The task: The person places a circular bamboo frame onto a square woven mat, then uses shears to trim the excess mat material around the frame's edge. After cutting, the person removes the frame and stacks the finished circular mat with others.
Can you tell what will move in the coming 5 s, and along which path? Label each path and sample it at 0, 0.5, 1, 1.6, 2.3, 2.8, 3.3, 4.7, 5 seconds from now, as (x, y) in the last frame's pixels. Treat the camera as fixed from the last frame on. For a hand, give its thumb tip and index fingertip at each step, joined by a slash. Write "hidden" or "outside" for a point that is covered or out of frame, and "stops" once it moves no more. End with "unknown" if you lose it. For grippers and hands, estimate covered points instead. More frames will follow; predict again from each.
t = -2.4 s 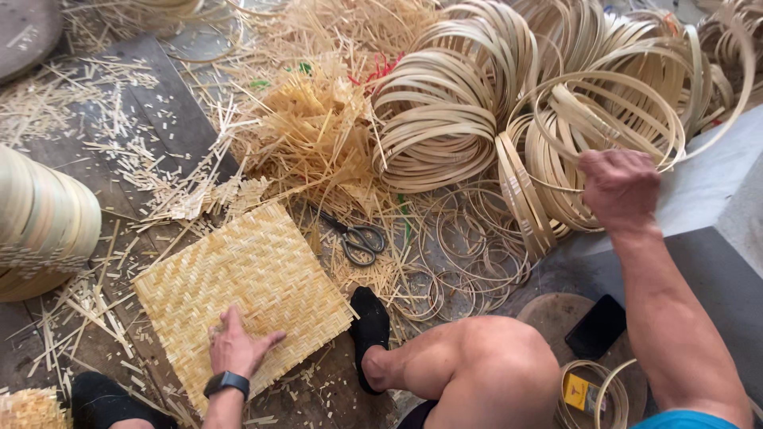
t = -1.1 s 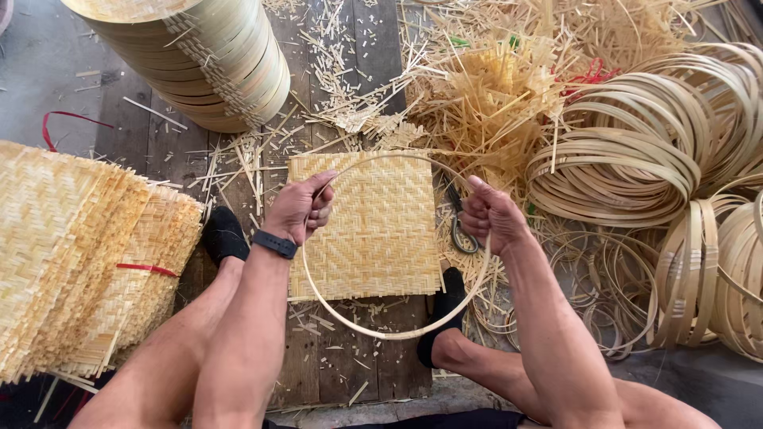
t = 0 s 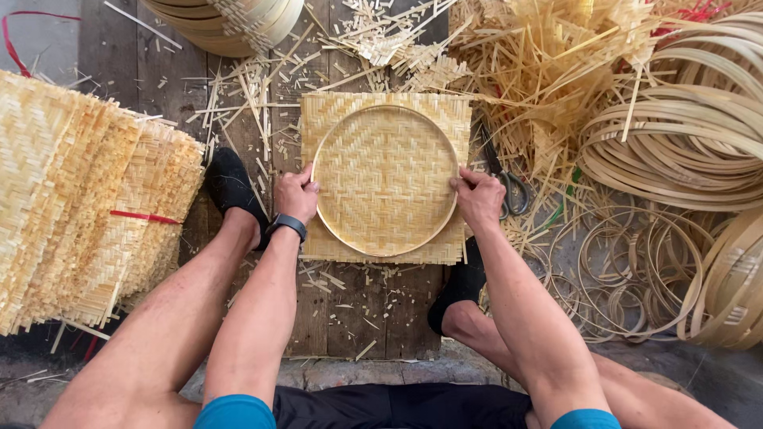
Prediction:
thin bamboo hoop: (385, 180) (387, 179) (388, 182) (395, 179) (398, 189) (399, 194) (402, 200) (391, 190) (405, 163)
woven bamboo mat: (385, 178) (385, 178) (385, 178) (389, 169) (398, 184) (399, 190) (403, 199) (393, 188) (408, 161)
left hand: (315, 185)/(312, 165) (321, 186)/(312, 178) (323, 187)/(316, 179) (383, 126)/(377, 104) (398, 116)/(388, 127) (397, 114)/(391, 127) (360, 120)/(357, 114) (320, 154)/(330, 172) (308, 150)/(327, 142)
right hand: (453, 181)/(462, 169) (455, 177)/(463, 169) (456, 182)/(465, 174) (354, 252)/(360, 203) (414, 118)/(410, 116) (446, 124)/(440, 154) (371, 113)/(388, 124) (468, 173)/(461, 182) (527, 153)/(488, 169)

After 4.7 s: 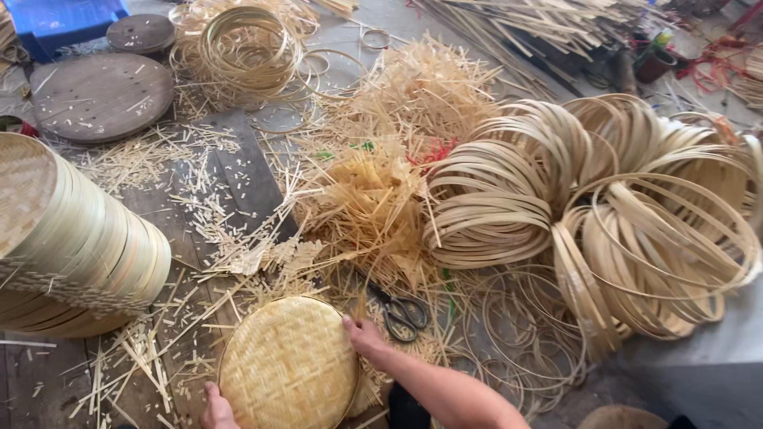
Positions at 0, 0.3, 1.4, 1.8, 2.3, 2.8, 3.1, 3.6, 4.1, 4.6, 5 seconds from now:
thin bamboo hoop: (290, 367) (283, 343) (272, 399) (277, 405) (278, 402) stops
woven bamboo mat: (290, 366) (283, 342) (279, 390) (283, 398) (283, 401) (285, 401) (285, 396) (284, 399) (284, 401) (281, 403) (276, 400)
black metal shears: (396, 310) (396, 310) (406, 350) (363, 352) (362, 351) (352, 351) (365, 340) (354, 337) (334, 331) (342, 335) (343, 337)
strip of woven mat trimmings: hidden hidden hidden (359, 291) hidden hidden hidden (368, 303) (349, 296) (342, 295) (351, 314)
left hand: (208, 373)/(227, 382) (187, 382)/(207, 362) (316, 374)/(259, 375) (313, 365)/(258, 383) (324, 379)/(270, 371) (329, 388)/(280, 368) (331, 396)/(284, 367) (330, 414)/(293, 369) (326, 428)/(298, 376) (319, 361)/(255, 371) (329, 375)/(266, 355)
right hand: (344, 317)/(346, 325) (369, 285)/(353, 309) (402, 377)/(417, 367) (359, 362)/(374, 345) (361, 359)/(376, 346) (355, 361)/(370, 335) (365, 346)/(380, 332) (356, 343)/(377, 334) (350, 342)/(357, 317) (346, 338)/(356, 318) (345, 345)/(353, 321)

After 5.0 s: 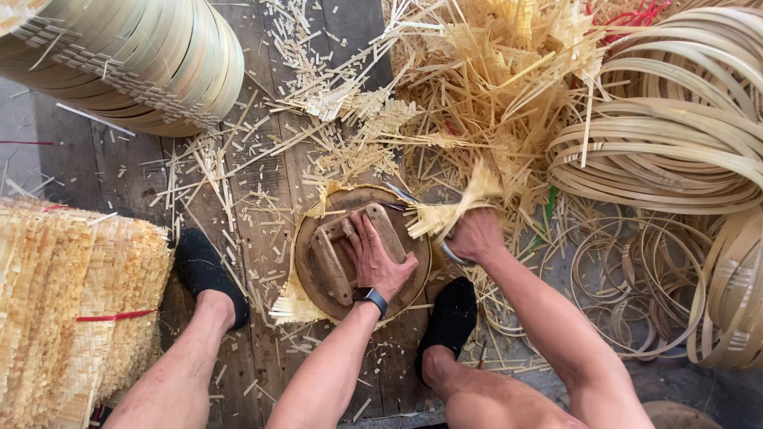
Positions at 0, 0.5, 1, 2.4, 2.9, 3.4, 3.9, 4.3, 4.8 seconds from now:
black metal shears: (436, 219) (424, 215) (421, 209) (414, 200) (415, 204) (420, 204) (426, 205) (422, 203) (584, 97)
strip of woven mat trimmings: (459, 203) (449, 212) (447, 218) (447, 203) (445, 212) (440, 205) (458, 194) (446, 199) (558, 59)
left hand: (413, 255)/(359, 211) (405, 279)/(372, 219) (395, 295)/(386, 229) (401, 290)/(379, 236) (388, 305)/(386, 247) (406, 251)/(354, 215) (399, 276)/(370, 218) (393, 290)/(380, 225) (391, 291)/(390, 230)
right hand: (437, 230)/(456, 209) (435, 218)/(446, 203) (442, 223)/(452, 206) (453, 209)/(458, 208) (454, 202)/(452, 206) (442, 215)/(452, 207) (452, 207)/(452, 215) (458, 211)/(457, 198) (538, 126)/(541, 134)

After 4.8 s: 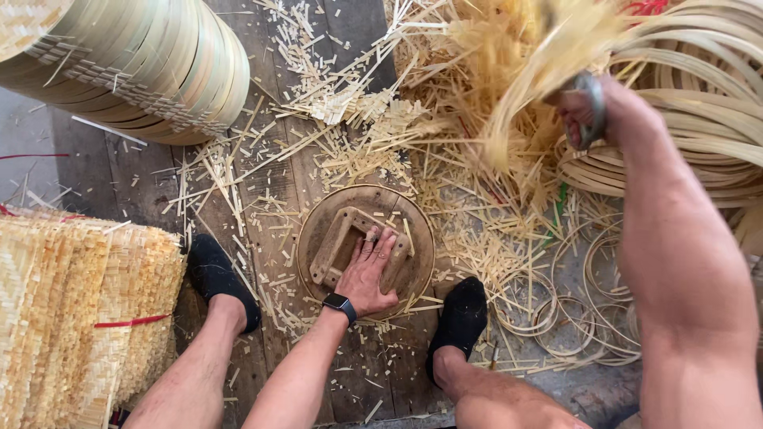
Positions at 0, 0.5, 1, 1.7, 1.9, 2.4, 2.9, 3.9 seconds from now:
thin bamboo hoop: (365, 253) (365, 253) (367, 253) (368, 254) (364, 257) (363, 262) (370, 239) (363, 218)
black metal shears: (578, 95) (498, 248) (483, 209) (487, 221) stops
strip of woven mat trimmings: (551, 60) (536, 33) stops
left hand: (394, 293)/(391, 233) (397, 293)/(395, 233) (392, 189)/(385, 178) (403, 188)/(385, 186) (335, 187)/(321, 204) (304, 234)/(296, 243) (313, 272)/(312, 274) (333, 261)/(315, 249)
right hand: (534, 126)/(537, 134) (487, 260)/(505, 262) (478, 235)/(492, 215) (431, 239)/(435, 245) (426, 260)/(431, 264) (425, 267)/(427, 269) (436, 241)/(439, 234) (390, 215)/(385, 206)

